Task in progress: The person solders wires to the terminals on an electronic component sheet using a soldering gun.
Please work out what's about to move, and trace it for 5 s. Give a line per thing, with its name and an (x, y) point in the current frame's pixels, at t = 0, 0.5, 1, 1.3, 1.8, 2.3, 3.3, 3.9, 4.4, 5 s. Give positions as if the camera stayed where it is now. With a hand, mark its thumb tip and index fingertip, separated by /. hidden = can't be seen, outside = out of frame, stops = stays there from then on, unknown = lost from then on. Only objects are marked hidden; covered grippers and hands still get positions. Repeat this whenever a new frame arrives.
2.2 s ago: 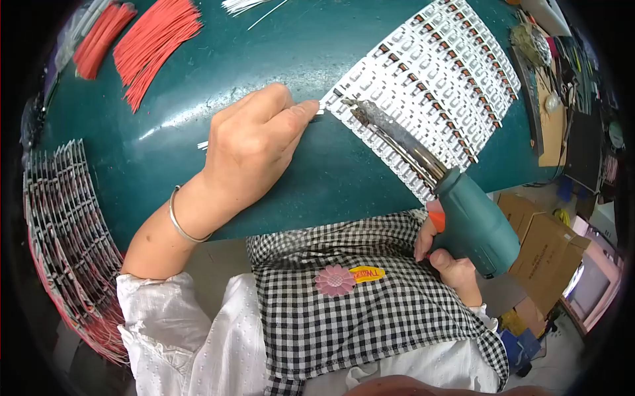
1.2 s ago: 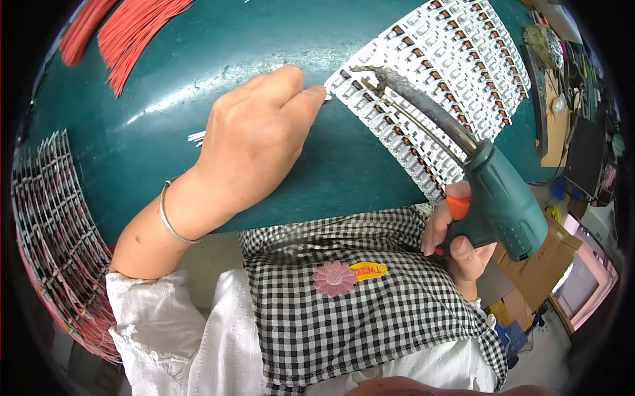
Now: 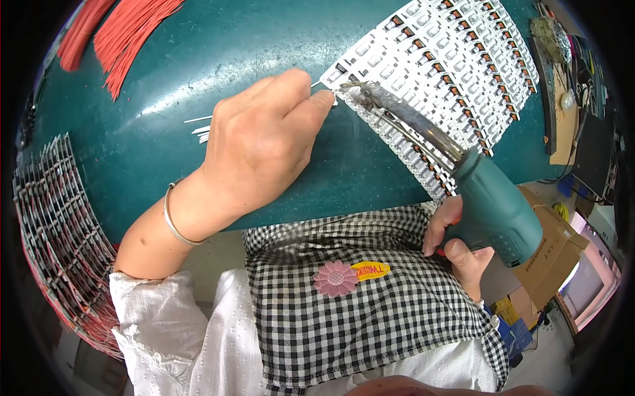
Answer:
green soldering gun: (488, 198) (477, 203) (570, 195) (604, 184) (566, 208) (479, 215) (501, 214) (478, 217) (501, 218) (485, 221)
bunch of white wires: (202, 134) (201, 136) (198, 127) (195, 140) (175, 122) (211, 151) (204, 139) (226, 160) (224, 165) (238, 169)
left hand: (307, 112)/(321, 98) (309, 108)/(324, 99) (297, 110)/(318, 96) (298, 106)/(313, 99) (295, 99)/(318, 88) (320, 114)/(331, 107) (328, 109)/(339, 105) (335, 122)/(350, 114) (336, 123)/(348, 114) (342, 128)/(355, 123)
right hand: (453, 246)/(448, 202) (437, 251)/(431, 189) (544, 236)/(530, 165) (597, 192)/(595, 151) (542, 247)/(534, 175) (445, 260)/(436, 201) (469, 261)/(457, 199) (445, 252)/(446, 201) (472, 264)/(456, 202) (452, 258)/(445, 216)

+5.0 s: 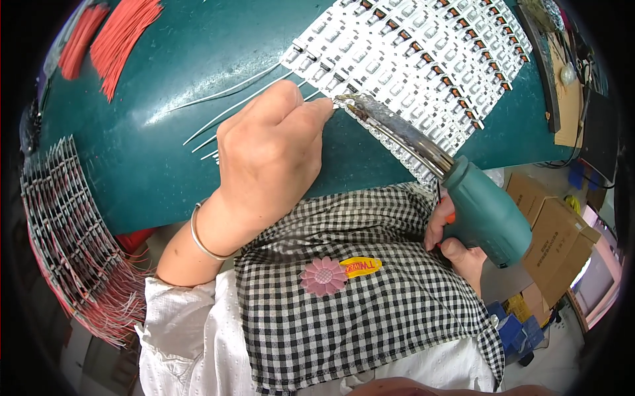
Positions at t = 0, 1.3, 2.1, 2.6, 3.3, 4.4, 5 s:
green soldering gun: (481, 205) (481, 211) (503, 221) (486, 221) (498, 221) (491, 228) (500, 239)
bunch of white wires: (211, 155) (224, 171) (353, 128) (236, 179) (233, 179) (245, 186) (248, 193)
left hand: (313, 110)/(323, 102) (326, 118)/(337, 112) (332, 130)/(344, 125) (334, 130)/(350, 123) (335, 129)/(348, 120) (345, 137)/(361, 134) (346, 148)/(369, 148)
right hand: (443, 246)/(438, 201) (446, 245)/(448, 211) (472, 260)/(461, 201) (444, 257)/(445, 212) (462, 262)/(456, 203) (451, 259)/(457, 210) (466, 275)/(463, 221)

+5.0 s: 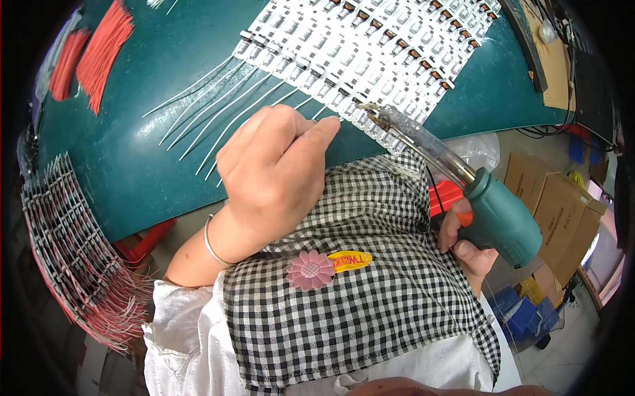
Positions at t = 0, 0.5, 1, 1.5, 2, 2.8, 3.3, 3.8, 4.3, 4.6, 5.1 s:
green soldering gun: (496, 211) (477, 208) (494, 207) (490, 217) (477, 217) (493, 173) (452, 123) (508, 139) (535, 142) (462, 144) (486, 212)
white electronic component sheet: (369, 45) (369, 45) (369, 45) (369, 45) (369, 45) (369, 45) (372, 9) (361, 27) stops
bunch of white wires: (219, 181) (223, 179) (220, 179) (227, 169) (227, 170) (218, 91) stops
bunch of white wires: hidden hidden hidden hidden hidden hidden outside outside (331, 105) (358, 126) (221, 166)
left hand: (313, 129)/(333, 123) (318, 132)/(332, 123) (315, 125)/(331, 120) (330, 134)/(345, 132) (336, 138)/(336, 139) (316, 138)/(318, 123) outside outside (370, 80)/(366, 94) (373, 116)/(369, 119) (321, 122)/(330, 116)
right hand: (462, 253)/(454, 197) (441, 240)/(446, 205) (454, 249)/(449, 194) (455, 248)/(458, 202) (437, 242)/(442, 212) (437, 202)/(455, 143) (396, 168)/(394, 146) (450, 173)/(465, 115) (481, 171)/(503, 90) (412, 181)/(416, 117) (444, 242)/(447, 203)

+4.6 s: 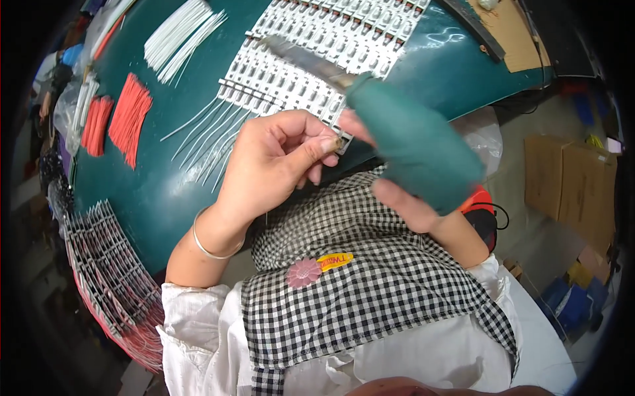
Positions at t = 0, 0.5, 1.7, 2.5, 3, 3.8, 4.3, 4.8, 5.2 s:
green soldering gun: (412, 139) (473, 197) (472, 196) (469, 202) (469, 204) (478, 208) (469, 212) (480, 200) (541, 123)
bunch of white wires: (322, 150) (233, 199) (236, 200) (248, 207) (249, 209) (250, 211) (250, 211) (252, 211) (300, 179)
left hand: (331, 139)/(331, 143) (305, 155)/(307, 148) (308, 150)/(310, 146) (312, 160)/(315, 154) (314, 154)/(318, 149) (315, 164)/(324, 158) (320, 160)/(326, 155) (323, 159)/(327, 154) (298, 182)/(301, 176)
right hand: (376, 183)/(363, 130) (436, 235)/(436, 199) (436, 235)/(434, 190) (430, 236)/(437, 203) (429, 236)/(434, 203) (440, 243)/(445, 199) (433, 240)/(436, 215) (443, 237)/(446, 193) (506, 158)/(505, 105)

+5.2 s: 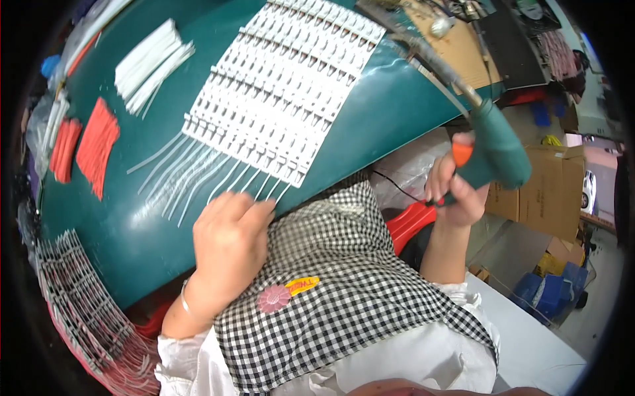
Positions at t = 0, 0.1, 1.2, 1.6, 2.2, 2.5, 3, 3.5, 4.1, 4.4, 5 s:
green soldering gun: (494, 144) (518, 116) (512, 101) (442, 105) (308, 110) (312, 106) (349, 142) (334, 144) (334, 144) (337, 137) (353, 148)
bunch of red wires: hidden hidden (109, 141) (102, 144) (221, 200) (220, 198) (159, 176) (169, 171) stops
left hand: (265, 215)/(267, 209) (244, 236)/(246, 227) (109, 146)/(110, 143) (107, 144)/(103, 141) (234, 166)/(249, 182) (236, 165)/(254, 170) (187, 153)/(186, 145) (192, 152)/(194, 139) (197, 152)/(194, 139) (197, 153)/(196, 139) (198, 155)/(198, 144)
right hand: (461, 179)/(459, 130) (486, 141)/(481, 95) (468, 135)/(475, 96) (390, 155)/(404, 97) (274, 192)/(262, 112) (269, 189)/(266, 116) (317, 205)/(324, 147) (308, 209)/(309, 201) (304, 212)/(310, 155) (302, 203)/(315, 158) (322, 213)/(323, 177)

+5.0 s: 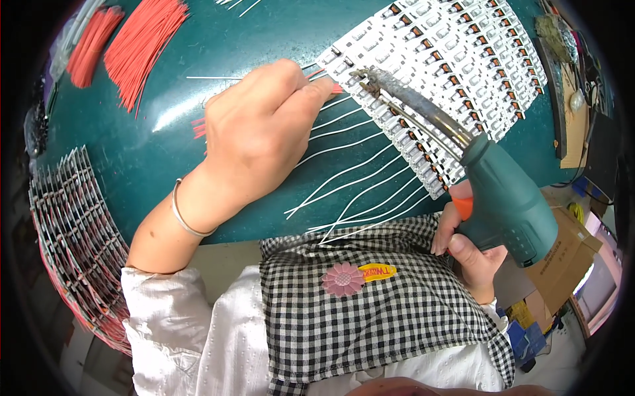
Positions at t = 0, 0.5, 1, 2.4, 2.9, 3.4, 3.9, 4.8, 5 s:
green soldering gun: (502, 193) (488, 189) (483, 192) (496, 202) (487, 207) (516, 211) (497, 215) (518, 220) (513, 223)
bunch of red wires: (266, 109) (272, 108) (273, 108) (282, 111) (282, 112) (281, 111) (289, 121) stops
left hand: (316, 99)/(328, 86) (325, 93)/(335, 84) (325, 92)/(336, 82) (328, 99)/(342, 92) (331, 99)/(345, 92) (334, 94)/(348, 92) (332, 112)/(350, 105) (334, 109)/(353, 104) (333, 107)/(358, 105)
right hand: (452, 240)/(451, 192) (435, 232)/(447, 189) (426, 231)/(443, 203) (436, 243)/(453, 193) (430, 241)/(448, 206) (464, 251)/(468, 194) (441, 249)/(443, 246) (464, 255)/(471, 200) (463, 255)/(471, 204)

